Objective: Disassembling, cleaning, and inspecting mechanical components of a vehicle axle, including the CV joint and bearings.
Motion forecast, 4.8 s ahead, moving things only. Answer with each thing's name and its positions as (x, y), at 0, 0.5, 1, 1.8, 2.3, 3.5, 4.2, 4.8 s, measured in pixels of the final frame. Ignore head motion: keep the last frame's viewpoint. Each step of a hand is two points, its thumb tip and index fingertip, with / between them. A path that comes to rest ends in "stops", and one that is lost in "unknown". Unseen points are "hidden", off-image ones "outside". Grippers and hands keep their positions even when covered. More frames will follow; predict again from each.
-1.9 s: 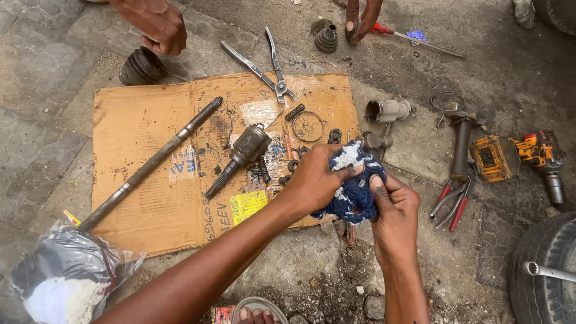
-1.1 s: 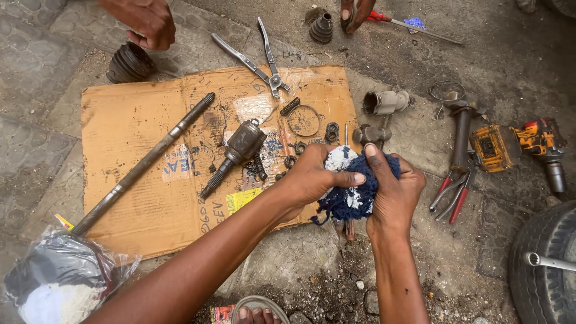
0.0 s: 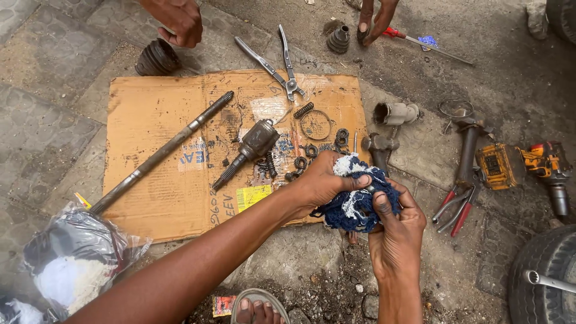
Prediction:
blue and white cotton rag: (356, 196) (363, 196) (421, 77) (410, 84) (329, 91) (296, 99) (318, 82) (301, 75)
left hand: (371, 183)/(364, 181) (385, 192)/(376, 181) (429, 20)/(431, 36) (421, 39)/(411, 42) (315, 68)/(325, 42) (290, 64)/(302, 62) (311, 64)/(313, 44) (304, 53)/(304, 42)
right hand: (379, 193)/(379, 183) (378, 200)/(387, 190) (446, 56)/(432, 52) (407, 71)/(420, 38) (330, 73)/(336, 67) (295, 117)/(300, 106) (329, 95)/(346, 67) (321, 72)/(322, 56)

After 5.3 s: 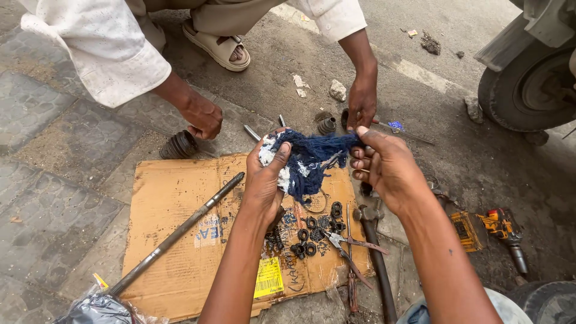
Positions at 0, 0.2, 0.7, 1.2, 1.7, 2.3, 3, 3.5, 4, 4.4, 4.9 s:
blue and white cotton rag: (304, 162) (304, 162) (302, 173) (286, 160) (285, 192) (298, 173) (295, 173) (296, 163) (301, 165) (307, 166) (302, 154)
left hand: (294, 145)/(293, 134) (294, 145)/(292, 136) (298, 145)/(303, 140) (284, 137)/(289, 127) (294, 156)/(293, 154) (309, 150)/(315, 139) (287, 160)/(299, 128) (298, 126)/(309, 118) (311, 143)/(310, 129) (309, 128)/(313, 127) (307, 140)/(312, 120)
right hand: (360, 130)/(362, 143) (363, 139)/(368, 139) (317, 156)/(325, 149) (313, 155)/(289, 153) (291, 202)/(290, 173) (313, 170)/(311, 152) (303, 182)/(298, 161) (320, 152)/(320, 144) (314, 167)/(316, 147) (309, 151)/(310, 145) (302, 165)/(303, 142)

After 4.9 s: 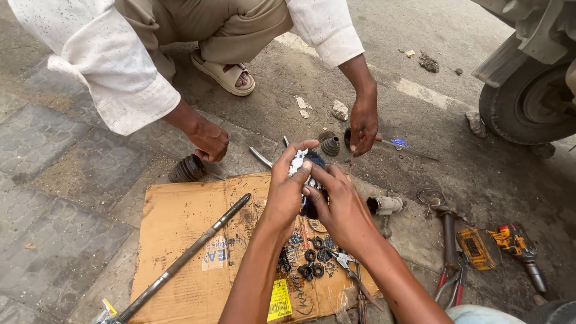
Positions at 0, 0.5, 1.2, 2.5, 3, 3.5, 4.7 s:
blue and white cotton rag: (308, 178) (308, 185) (318, 197) (307, 188) (326, 241) (302, 178) (303, 193)
small steel roller ring: hidden (303, 168) hidden hidden (309, 139) hidden (326, 163)
left hand: (312, 165)/(317, 147) (296, 158)/(299, 143) (327, 172)/(325, 155) (308, 172)/(313, 167) (329, 185)/(335, 183) (304, 159)/(307, 143) (295, 158)/(309, 177)
right hand: (308, 189)/(308, 166) (302, 186)/(319, 185) (326, 168)/(324, 164) (305, 205)/(303, 182) (351, 149)/(315, 146) (301, 195)/(298, 179) (338, 162)/(328, 167)

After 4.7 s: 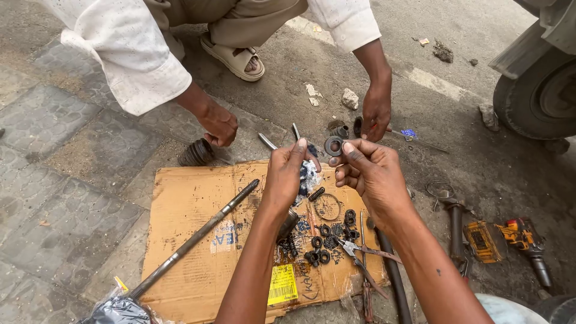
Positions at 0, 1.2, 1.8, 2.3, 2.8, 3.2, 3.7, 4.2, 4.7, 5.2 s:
blue and white cotton rag: (309, 176) (338, 151) (339, 186) (336, 195) (331, 171) (344, 159) (381, 144) (343, 158) stops
small steel roller ring: (334, 146) (321, 142) (321, 162) (321, 176) (322, 168) (322, 161) (322, 152) hidden hidden hidden
left hand: (303, 141)/(315, 160) (325, 144)/(331, 149) (330, 159)/(328, 181) (325, 162)/(320, 182) (313, 161)/(309, 178) (339, 157)/(330, 168) (319, 144)/(328, 150) (330, 148)/(329, 124) (330, 148)/(336, 129) (341, 155)/(342, 136)
right hand: (347, 145)/(336, 150) (335, 149)/(333, 155) (328, 180)/(341, 151) (329, 165)/(335, 171) (317, 175)/(332, 152) (338, 148)/(349, 140) (385, 123)/(392, 143) (342, 148)/(342, 144) (335, 160)/(343, 140) (339, 142)/(339, 145)

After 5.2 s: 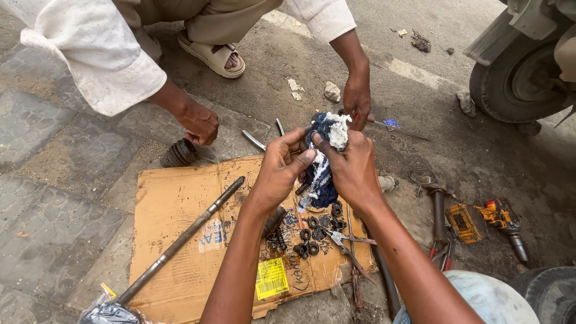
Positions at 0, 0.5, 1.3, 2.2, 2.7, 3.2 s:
blue and white cotton rag: (325, 155) (320, 160) (346, 141) (333, 145) (353, 141) (358, 141)
small steel roller ring: hidden (301, 133) (313, 151) (316, 147) (318, 145) (323, 148)
left hand: (319, 150)/(320, 130) (303, 141)/(307, 122) (313, 161)/(317, 139) (321, 162)/(325, 151) (317, 149)/(320, 137) (319, 148)/(327, 137)
right hand: (316, 137)/(316, 140) (317, 142)/(318, 141) (334, 144)/(340, 142) (324, 146)/(327, 138) (333, 142)/(336, 140) (338, 149)/(342, 136)

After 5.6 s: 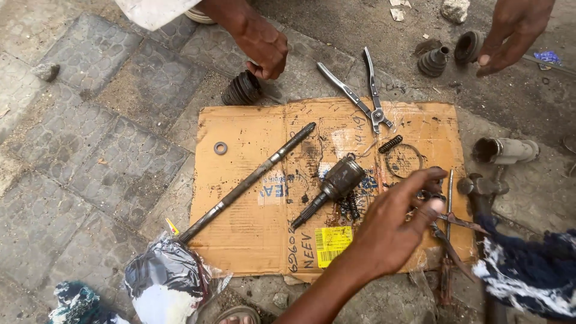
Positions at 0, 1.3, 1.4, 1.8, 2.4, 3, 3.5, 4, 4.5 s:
blue and white cotton rag: (531, 270) (290, 257) (315, 266) (295, 290) (306, 293) (301, 313) (315, 308) outside outside
small steel roller ring: hidden (361, 234) (339, 245) hidden hidden hidden hidden hidden hidden
left hand: (420, 208)/(427, 177) (293, 251)/(290, 241) (296, 242)/(306, 242) (299, 273)/(293, 249) (299, 278)/(304, 273) (307, 293)/(307, 276) (307, 307)/(309, 280) (318, 300)/(310, 283) (326, 321)/(330, 303)
right hand: (568, 250)/(509, 242) (369, 250)/(366, 242) (353, 273)/(346, 257) outside/(309, 309) (314, 313)/(311, 310) outside/(314, 289) (314, 322)/(323, 300) (320, 315)/(325, 298) outside/(314, 309)

